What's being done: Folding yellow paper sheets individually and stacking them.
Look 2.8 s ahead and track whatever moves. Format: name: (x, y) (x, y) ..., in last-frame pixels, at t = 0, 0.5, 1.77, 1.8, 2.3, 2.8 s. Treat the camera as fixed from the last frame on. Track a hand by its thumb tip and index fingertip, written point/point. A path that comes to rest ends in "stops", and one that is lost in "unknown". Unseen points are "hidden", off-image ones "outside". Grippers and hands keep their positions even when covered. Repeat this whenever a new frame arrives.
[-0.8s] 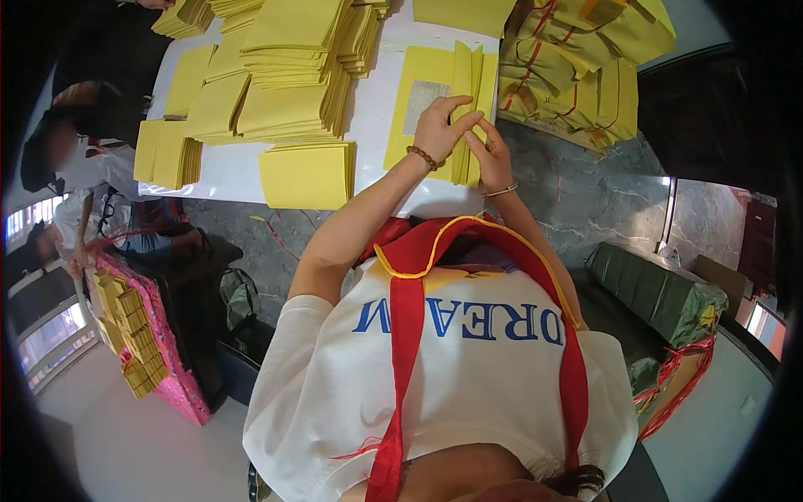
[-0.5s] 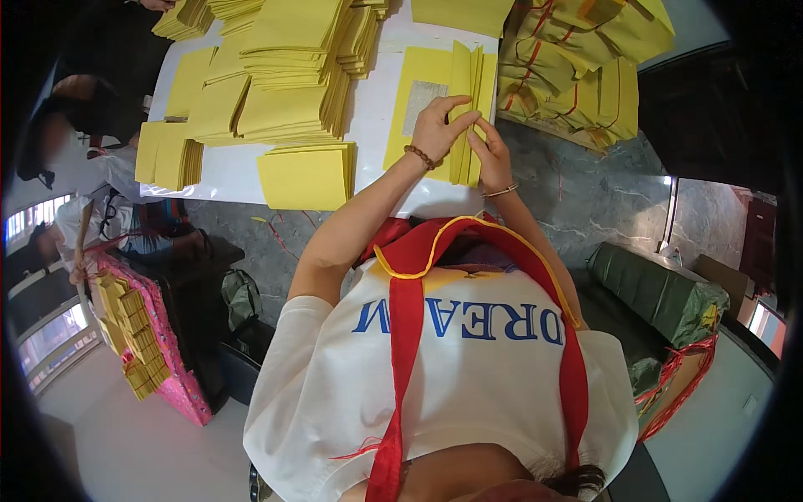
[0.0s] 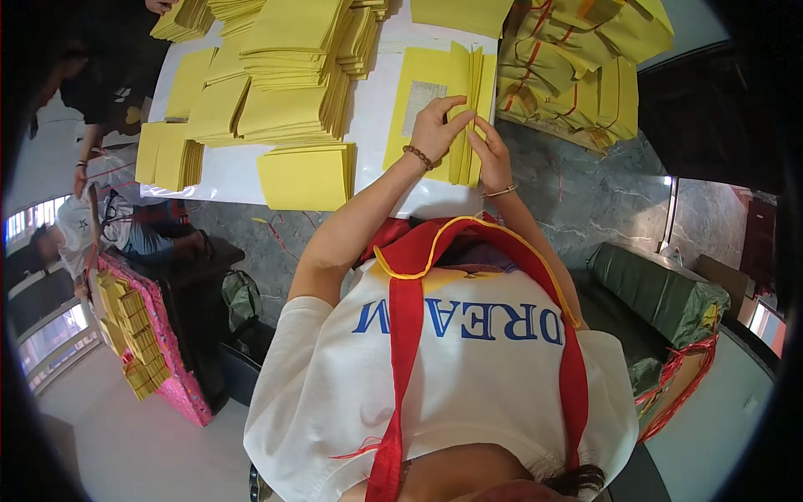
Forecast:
right hand: (469, 135)/(469, 119) (475, 137)/(470, 119) (465, 139)/(474, 112) (467, 138)/(474, 112) (475, 138)/(486, 109) (474, 138)/(474, 117)

